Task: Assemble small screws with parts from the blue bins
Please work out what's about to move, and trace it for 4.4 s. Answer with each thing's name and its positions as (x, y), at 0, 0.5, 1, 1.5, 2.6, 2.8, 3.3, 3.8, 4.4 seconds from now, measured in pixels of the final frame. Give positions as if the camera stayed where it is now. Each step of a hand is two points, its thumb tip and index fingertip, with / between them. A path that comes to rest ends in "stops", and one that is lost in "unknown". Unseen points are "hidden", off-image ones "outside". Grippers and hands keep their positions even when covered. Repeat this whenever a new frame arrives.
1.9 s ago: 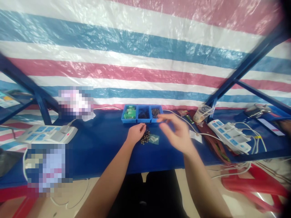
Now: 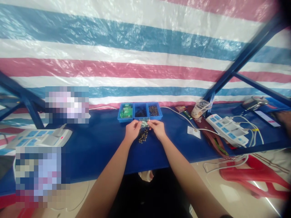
left hand: (141, 123)/(140, 126) (140, 122)/(140, 125) (141, 123)/(140, 119) (141, 122)/(138, 115) (140, 122)/(140, 124) stops

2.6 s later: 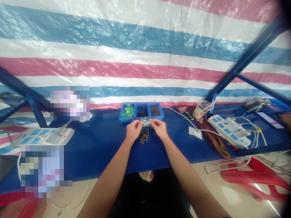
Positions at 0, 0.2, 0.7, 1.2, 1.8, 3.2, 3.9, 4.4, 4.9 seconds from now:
left hand: (142, 123)/(142, 125) (142, 123)/(142, 125) (142, 123)/(142, 125) (142, 123)/(142, 126) (143, 123)/(142, 127) (143, 123)/(144, 121) (143, 123)/(142, 120) stops

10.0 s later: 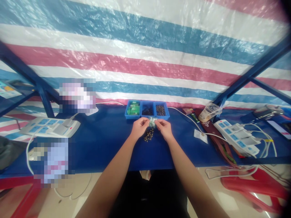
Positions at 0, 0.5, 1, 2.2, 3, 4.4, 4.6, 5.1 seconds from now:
left hand: (150, 121)/(149, 122) (150, 121)/(150, 121) (150, 122)/(149, 120) (151, 122)/(149, 120) (146, 118)/(143, 112) (153, 125)/(155, 123) (154, 125)/(155, 124) (151, 122)/(152, 123)

